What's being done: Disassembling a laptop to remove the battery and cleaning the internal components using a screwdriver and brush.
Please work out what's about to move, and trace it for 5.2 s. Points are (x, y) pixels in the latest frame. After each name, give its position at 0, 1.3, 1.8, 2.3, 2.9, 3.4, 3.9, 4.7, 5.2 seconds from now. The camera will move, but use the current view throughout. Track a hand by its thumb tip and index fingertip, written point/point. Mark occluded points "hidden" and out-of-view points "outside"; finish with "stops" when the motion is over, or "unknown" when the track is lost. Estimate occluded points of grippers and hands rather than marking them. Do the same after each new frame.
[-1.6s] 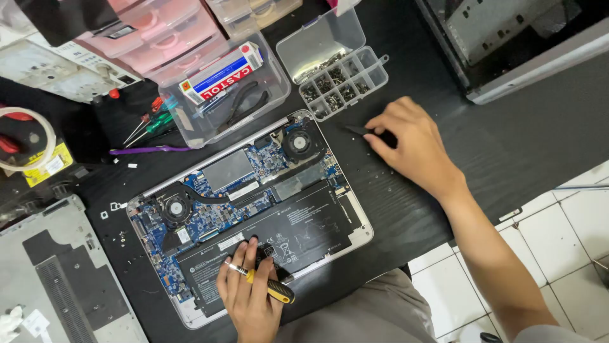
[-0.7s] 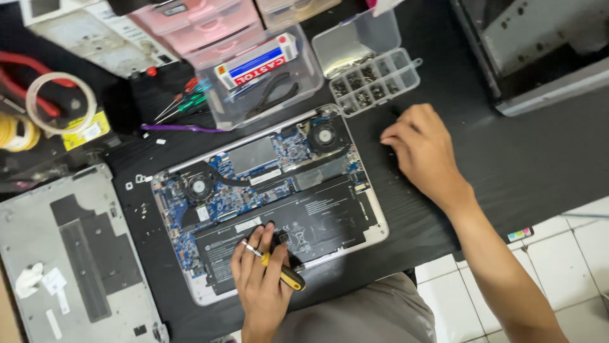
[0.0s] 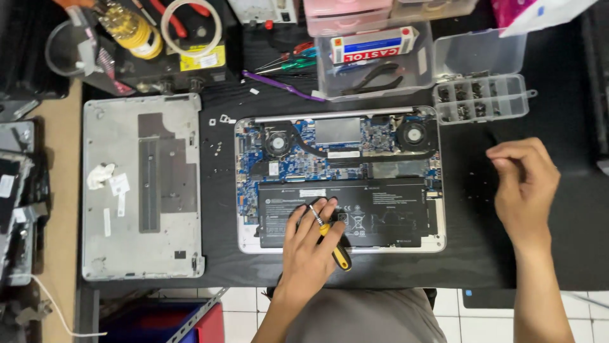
yellow and black screwdriver: (332, 242) (369, 320) (361, 304) (323, 233) (350, 237) (367, 247) (372, 250) (378, 250) (382, 248)
tiny screw: hidden (418, 272) (412, 255) (386, 218) hidden hidden hidden hidden hidden
left hand: (323, 230)/(341, 227) (407, 320)/(405, 292) (403, 291)/(398, 267) (348, 224)/(352, 219) (374, 240)/(375, 231) (389, 246)/(393, 237) (393, 246)/(396, 237) (397, 249)/(399, 239) (399, 248)/(399, 237)
right hand: (502, 152)/(492, 159) (441, 237)/(436, 247) (435, 240)/(427, 238) (392, 212)/(403, 194) (431, 226)/(429, 219) (430, 234)/(429, 237) (431, 233)/(429, 239) (411, 241)/(413, 247) (412, 243)/(412, 245)

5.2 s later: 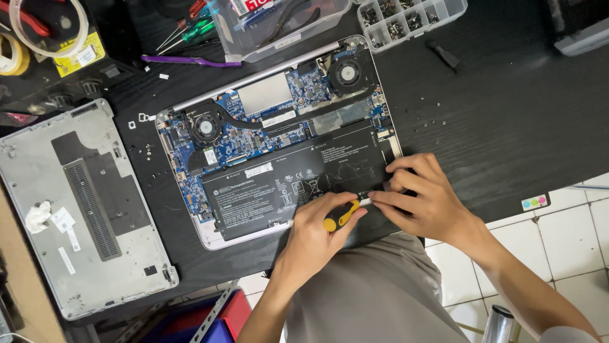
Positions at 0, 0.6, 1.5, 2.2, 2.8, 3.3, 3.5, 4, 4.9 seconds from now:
yellow and black screwdriver: (343, 213) (348, 208) (357, 199) (357, 203) (365, 203) (365, 205) hidden hidden (361, 209)
left hand: (359, 208)/(357, 197) (342, 202)/(340, 214) (370, 204)/(359, 197) (357, 206)/(377, 203) (373, 206)/(363, 201) (369, 207)/(366, 200) (360, 200)/(363, 209) (363, 205)/(367, 207) (362, 203)/(365, 199)
right hand: (376, 197)/(376, 199) (368, 198)/(344, 194) (349, 220)/(352, 194) (372, 187)/(348, 201) (356, 236)/(357, 201) (359, 232)/(372, 197) (366, 212)/(340, 214) (372, 206)/(339, 205) (363, 214)/(338, 205)

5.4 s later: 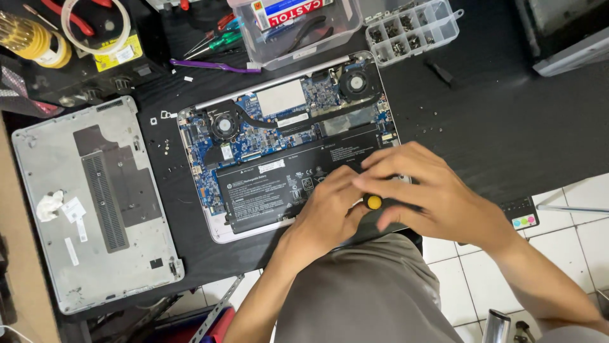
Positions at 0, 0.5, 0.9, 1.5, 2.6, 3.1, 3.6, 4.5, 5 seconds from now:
yellow and black screwdriver: (371, 201) (373, 194) (376, 196) (363, 186) (315, 190) (316, 191) (308, 192) (298, 173) (277, 175)
clear compartment box of screws: (410, 23) (410, 23) (410, 23) (410, 23) (410, 23) (410, 23) (410, 23) (412, 11) (438, 2)
left hand: (367, 202)/(373, 195) (380, 199)/(376, 195) (386, 203)/(376, 192) (370, 196)/(372, 187) (332, 197)/(331, 190) (330, 199)/(328, 189) (325, 193)/(323, 189) (286, 179)/(287, 170) (265, 186)/(264, 169)
right hand: (369, 224)/(357, 185) (385, 223)/(371, 176) (382, 200)/(382, 188) (394, 225)/(378, 169) (370, 198)/(377, 204) (371, 196)/(381, 199) (432, 121)/(434, 120) (453, 6)/outside outside

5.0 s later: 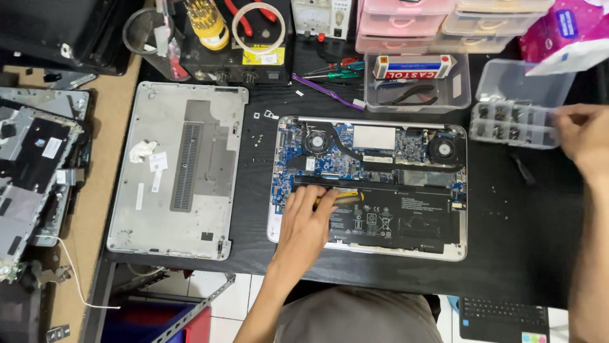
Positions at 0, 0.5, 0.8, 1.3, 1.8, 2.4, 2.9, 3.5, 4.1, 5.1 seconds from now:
yellow and black screwdriver: (340, 198) (329, 195) (322, 203) (312, 211) (303, 204) (296, 198) (287, 195) stops
clear compartment box of screws: (520, 106) (478, 176) (389, 196) (362, 190) (363, 184) stops
left hand: (330, 204)/(337, 189) (322, 202)/(325, 187) (325, 209)/(326, 203) (321, 210)/(323, 197) (305, 209)/(301, 198) (309, 199)/(290, 188) (326, 222)/(320, 217) (330, 213)/(330, 216) (335, 215)/(338, 209) (332, 233)/(334, 213)
right hand: (556, 112)/(553, 112) (522, 190)/(519, 188) (427, 207)/(422, 203) (396, 200)/(394, 196) (380, 223)/(381, 216) (383, 225)/(382, 217) (383, 225)/(381, 216) (383, 225)/(382, 217) stops

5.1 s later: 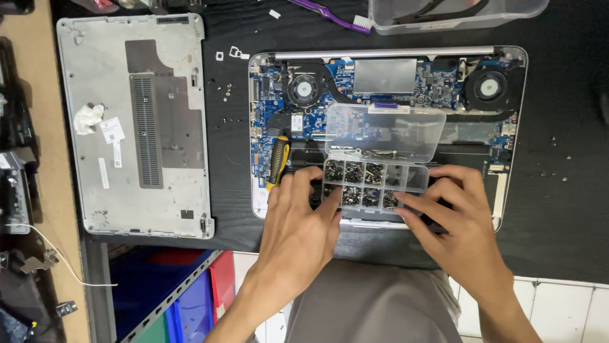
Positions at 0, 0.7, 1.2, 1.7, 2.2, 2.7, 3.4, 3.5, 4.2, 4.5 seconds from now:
clear compartment box of screws: (380, 160) (377, 158) (378, 148) (375, 148) (373, 149) (369, 145) (367, 144) (368, 143) (361, 145) (358, 143)
left hand: (335, 215)/(337, 191) (328, 208)/(325, 198) (303, 218)/(317, 205) (311, 207)/(315, 199) (317, 205)/(316, 194) (300, 205)/(317, 198) (302, 204)/(318, 201) (305, 202)/(318, 201) (295, 217)/(321, 196) (336, 224)/(325, 208)
right hand: (398, 210)/(398, 194) (374, 227)/(369, 208) (334, 213)/(342, 206) (337, 212)/(342, 204) (333, 202)/(335, 200) (340, 201)/(345, 201) (342, 202)/(341, 197) (338, 201)/(341, 197) (331, 204)/(341, 203) (354, 258)/(356, 231)

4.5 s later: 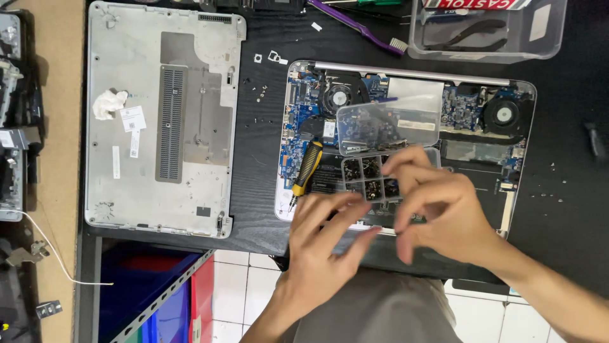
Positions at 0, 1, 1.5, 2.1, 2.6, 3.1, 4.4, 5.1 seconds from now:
yellow and black screwdriver: (306, 171) (306, 171) (306, 171) (306, 171) (306, 171) (306, 171) (303, 164) (382, 248)
tiny screw: hidden (398, 265) (400, 266) (358, 221) (388, 225) (422, 235) hidden (444, 250)
left hand: (377, 223)/(369, 206) (400, 263)/(391, 258) (398, 265)/(393, 264) (358, 224)/(354, 225) (385, 223)/(384, 226) (420, 235)/(419, 236) (315, 172)/(296, 153) (397, 259)/(373, 237)
right hand: (398, 254)/(398, 230) (418, 275)/(409, 262) (407, 268)/(403, 258) (519, 229)/(522, 223) (565, 228)/(574, 223) (548, 247)/(553, 240) (421, 269)/(421, 267) (447, 256)/(441, 254)

